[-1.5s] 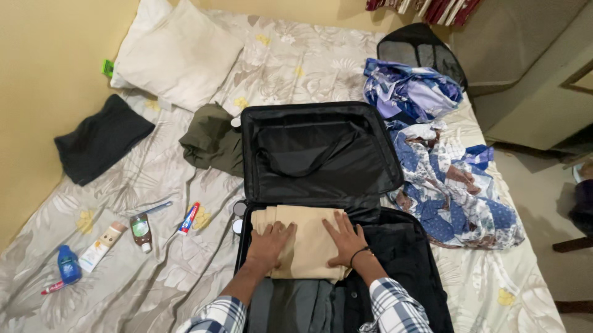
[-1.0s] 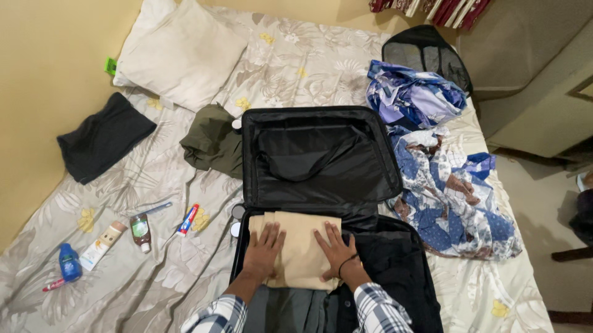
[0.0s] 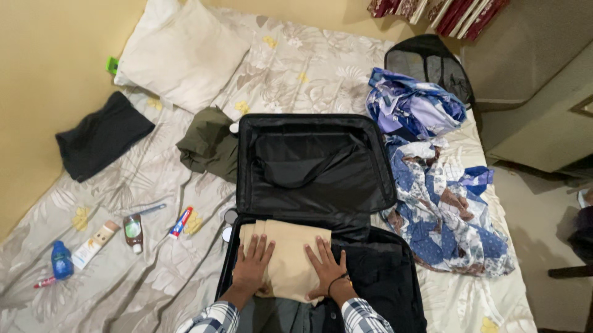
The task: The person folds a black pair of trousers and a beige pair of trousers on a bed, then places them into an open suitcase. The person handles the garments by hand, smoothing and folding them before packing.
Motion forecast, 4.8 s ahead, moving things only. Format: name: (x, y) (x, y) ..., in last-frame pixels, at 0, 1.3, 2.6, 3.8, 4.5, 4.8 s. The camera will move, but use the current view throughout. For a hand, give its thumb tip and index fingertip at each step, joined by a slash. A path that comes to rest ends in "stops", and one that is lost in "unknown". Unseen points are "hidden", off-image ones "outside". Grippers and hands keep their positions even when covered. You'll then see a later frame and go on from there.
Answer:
left hand: (264, 284)/(272, 242) (272, 301)/(272, 246) (225, 322)/(228, 287) (108, 282)/(91, 246) (135, 257)/(120, 229) (145, 249)/(134, 222)
right hand: (309, 302)/(307, 245) (323, 307)/(328, 253) (307, 329)/(324, 286) (168, 292)/(194, 248) (216, 255)/(232, 235) (218, 252)/(235, 226)

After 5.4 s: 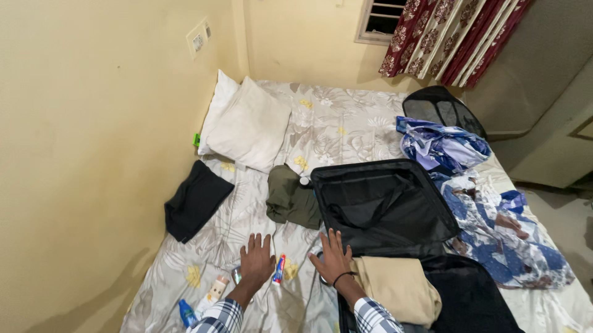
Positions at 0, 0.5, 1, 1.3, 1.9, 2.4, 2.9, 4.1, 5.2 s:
olive green trousers: (291, 198) (291, 198) (291, 198) (291, 197) (285, 198) (292, 223) (290, 268) (296, 262) (307, 268)
left hand: (273, 258)/(267, 235) (277, 242)/(274, 223) (278, 222)/(282, 215) (282, 221)/(287, 212) (279, 225)/(277, 221) (276, 228)/(276, 225) (270, 234)/(271, 232) (263, 202)/(274, 200) (276, 256)/(283, 241)
right hand: (310, 256)/(323, 234) (298, 241)/(313, 221) (308, 244)/(319, 230) (313, 237)/(323, 225) (301, 244)/(310, 230) (306, 256)/(313, 235) (310, 265)/(319, 242) (296, 264)/(304, 239) (331, 210)/(330, 229)

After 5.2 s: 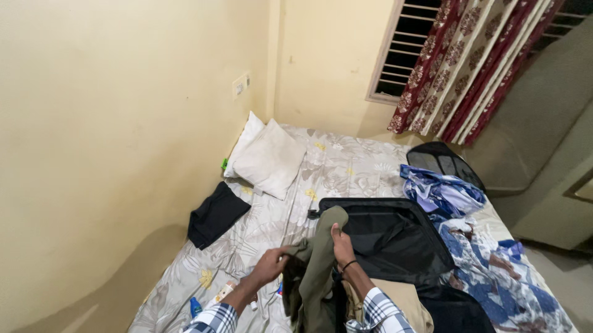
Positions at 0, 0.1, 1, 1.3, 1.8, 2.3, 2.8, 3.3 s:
olive green trousers: (313, 270) (311, 273) (283, 248) (289, 251) (299, 270) (312, 265) stops
left hand: (288, 257)/(294, 247) (289, 248)/(294, 241) (283, 189)/(283, 190) (260, 176)/(262, 176) (284, 228)/(284, 220) (296, 238)/(304, 220) (317, 240)/(303, 222) (304, 220)/(305, 214)
right hand: (336, 224)/(334, 242) (338, 221)/(337, 239) (297, 249)/(305, 244) (304, 262)/(307, 253) (330, 211)/(329, 203) (339, 216)/(340, 213) (349, 220)/(362, 217) (337, 223)/(341, 212)

